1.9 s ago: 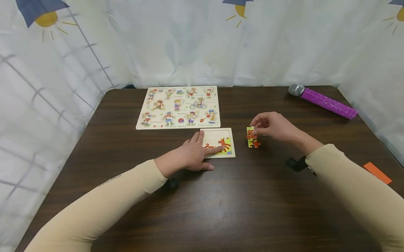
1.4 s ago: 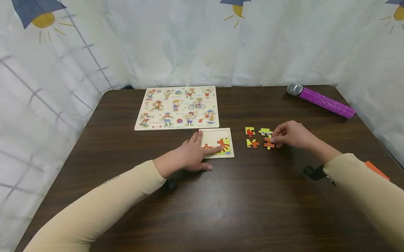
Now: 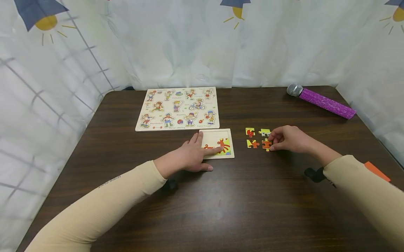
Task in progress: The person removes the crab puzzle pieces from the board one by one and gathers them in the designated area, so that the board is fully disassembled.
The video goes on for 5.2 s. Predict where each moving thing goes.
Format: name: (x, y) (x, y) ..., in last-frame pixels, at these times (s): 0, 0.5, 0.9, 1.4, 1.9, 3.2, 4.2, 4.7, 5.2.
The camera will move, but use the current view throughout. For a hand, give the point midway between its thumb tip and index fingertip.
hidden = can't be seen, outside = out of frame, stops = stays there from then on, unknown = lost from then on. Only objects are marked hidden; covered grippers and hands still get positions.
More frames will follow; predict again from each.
orange and yellow side puzzle piece: (224, 143) (224, 143) (224, 143) (224, 143) (224, 143) (224, 141) (283, 141) (283, 146) (283, 147)
right hand: (265, 146) (265, 145) (257, 139) (224, 141) (217, 145) (219, 141) (283, 141) (282, 147) (280, 148)

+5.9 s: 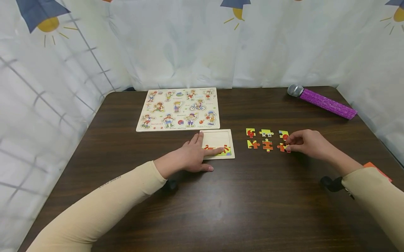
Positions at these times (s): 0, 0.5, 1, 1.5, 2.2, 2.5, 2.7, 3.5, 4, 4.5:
yellow corner puzzle piece with red crab legs: (208, 148) (208, 148) (208, 148) (208, 148) (208, 148) (208, 148) (208, 148) (208, 150) (207, 149) (215, 141)
right hand: (282, 148) (282, 148) (275, 142) (230, 141) (221, 142) (220, 143) (216, 143) (203, 147) (202, 149) (210, 142)

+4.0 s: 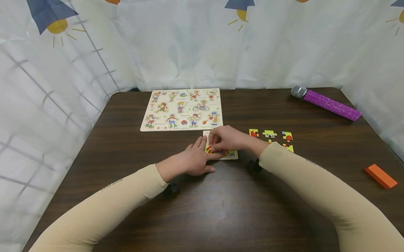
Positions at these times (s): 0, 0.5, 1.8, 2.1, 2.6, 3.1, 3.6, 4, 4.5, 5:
yellow corner puzzle piece with red crab legs: (210, 149) (218, 141) (257, 157) stops
right hand: (206, 149) (213, 141) (253, 156) (254, 157) (255, 158) (254, 158) (251, 151) (226, 148) (221, 151) (223, 153)

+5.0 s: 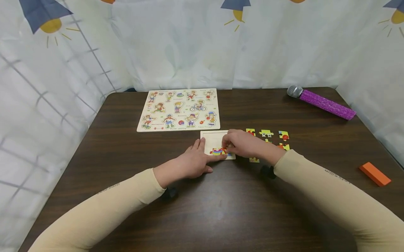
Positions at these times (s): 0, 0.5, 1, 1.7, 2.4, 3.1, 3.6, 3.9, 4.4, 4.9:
rainbow-striped edge puzzle piece: (217, 152) (217, 152) (217, 152) (218, 153) (262, 148) (270, 160) stops
right hand: (220, 153) (217, 150) (213, 151) (212, 153) (257, 148) (267, 160) (266, 160) (266, 160) (265, 159) (235, 150)

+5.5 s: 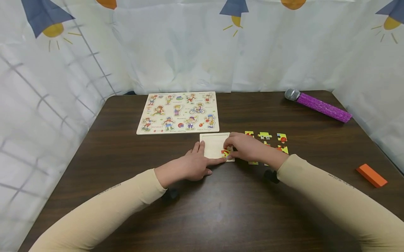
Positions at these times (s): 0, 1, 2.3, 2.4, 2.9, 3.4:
yellow and blue corner puzzle piece with crab legs: (226, 153) (226, 152) (286, 162) stops
right hand: (221, 156) (222, 152) (283, 160) (283, 161) stops

